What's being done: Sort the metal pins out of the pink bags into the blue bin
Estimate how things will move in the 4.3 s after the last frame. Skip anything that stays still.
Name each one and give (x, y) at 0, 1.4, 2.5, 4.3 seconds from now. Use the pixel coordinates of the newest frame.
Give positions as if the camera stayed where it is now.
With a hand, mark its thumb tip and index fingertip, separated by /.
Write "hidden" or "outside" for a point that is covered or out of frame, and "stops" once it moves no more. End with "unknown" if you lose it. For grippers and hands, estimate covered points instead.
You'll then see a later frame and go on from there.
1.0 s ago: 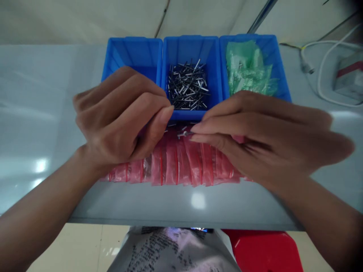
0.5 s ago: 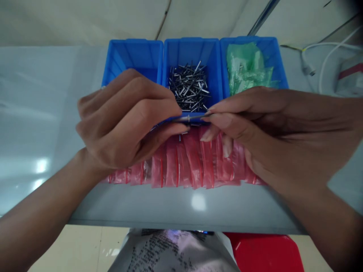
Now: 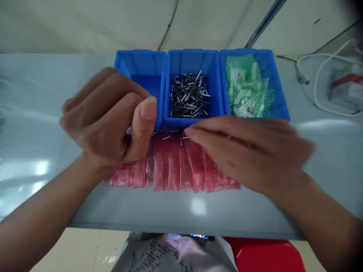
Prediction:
left hand: (143, 107)/(151, 122) (167, 129)/(178, 129) (150, 126)/(153, 133) (170, 136)/(188, 119)
right hand: (201, 131)/(189, 133) (212, 126)/(203, 127) (196, 143)/(186, 151) (212, 117)/(201, 120)

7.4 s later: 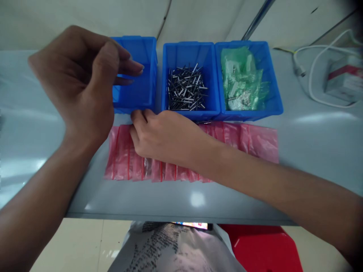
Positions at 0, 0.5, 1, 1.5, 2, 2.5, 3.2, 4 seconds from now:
empty blue plastic bin: (132, 74) (125, 72) (131, 65) (135, 69) stops

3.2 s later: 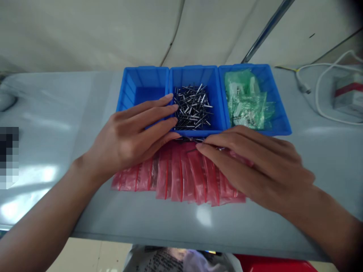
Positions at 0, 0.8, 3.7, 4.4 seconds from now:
left hand: (162, 136)/(204, 124) (179, 144)/(181, 136) (165, 143)/(186, 129) (176, 145)/(184, 140)
right hand: (213, 154)/(203, 151) (210, 142)/(212, 135) (201, 144)/(201, 139) (215, 142)/(220, 140)

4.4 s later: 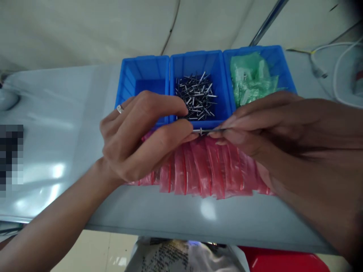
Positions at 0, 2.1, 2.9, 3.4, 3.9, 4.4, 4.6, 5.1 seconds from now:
left hand: (179, 138)/(188, 131) (186, 144)/(189, 134) (162, 119)/(163, 121) (169, 122)/(170, 130) (170, 124)/(172, 129) (188, 136)/(192, 134) (186, 140)/(184, 136) (181, 144)/(177, 141)
right hand: (221, 132)/(227, 130) (228, 127)/(212, 126) (215, 152)/(196, 141) (209, 145)/(194, 139) (211, 141)/(197, 134) (227, 139)/(205, 137) (221, 133)/(220, 130) (217, 144)/(221, 128)

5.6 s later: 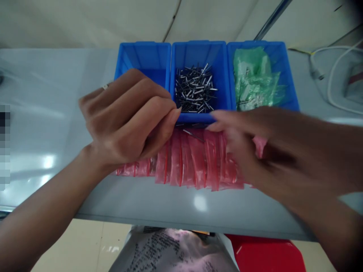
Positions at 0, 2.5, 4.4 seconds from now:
left hand: (163, 115)/(168, 116) (163, 112)/(171, 116) (166, 110)/(186, 99)

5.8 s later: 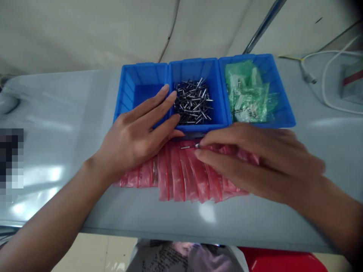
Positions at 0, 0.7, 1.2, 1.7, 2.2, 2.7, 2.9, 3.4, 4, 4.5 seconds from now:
metal pin: (191, 147) (197, 135) (204, 115) hidden hidden hidden hidden hidden hidden hidden
metal pin: hidden (184, 148) (184, 148) (184, 148) (197, 146) (193, 138) (194, 138) (193, 141) hidden hidden
left hand: (175, 134)/(183, 122) (171, 137)/(182, 136) (159, 138)/(181, 104) (162, 130)/(172, 115) (174, 144)/(183, 147) (172, 142)/(177, 138) (176, 140)/(192, 142) (171, 144)/(192, 145) (163, 128)/(177, 127) (164, 126)/(167, 123)
right hand: (209, 154)/(201, 155) (213, 139)/(216, 124) (236, 121)/(239, 100) (204, 153)/(189, 151) (210, 144)/(198, 138) (211, 140)/(208, 131) (207, 143)/(207, 132) (209, 146)/(209, 132) (226, 142)/(211, 153) (220, 142)/(206, 143)

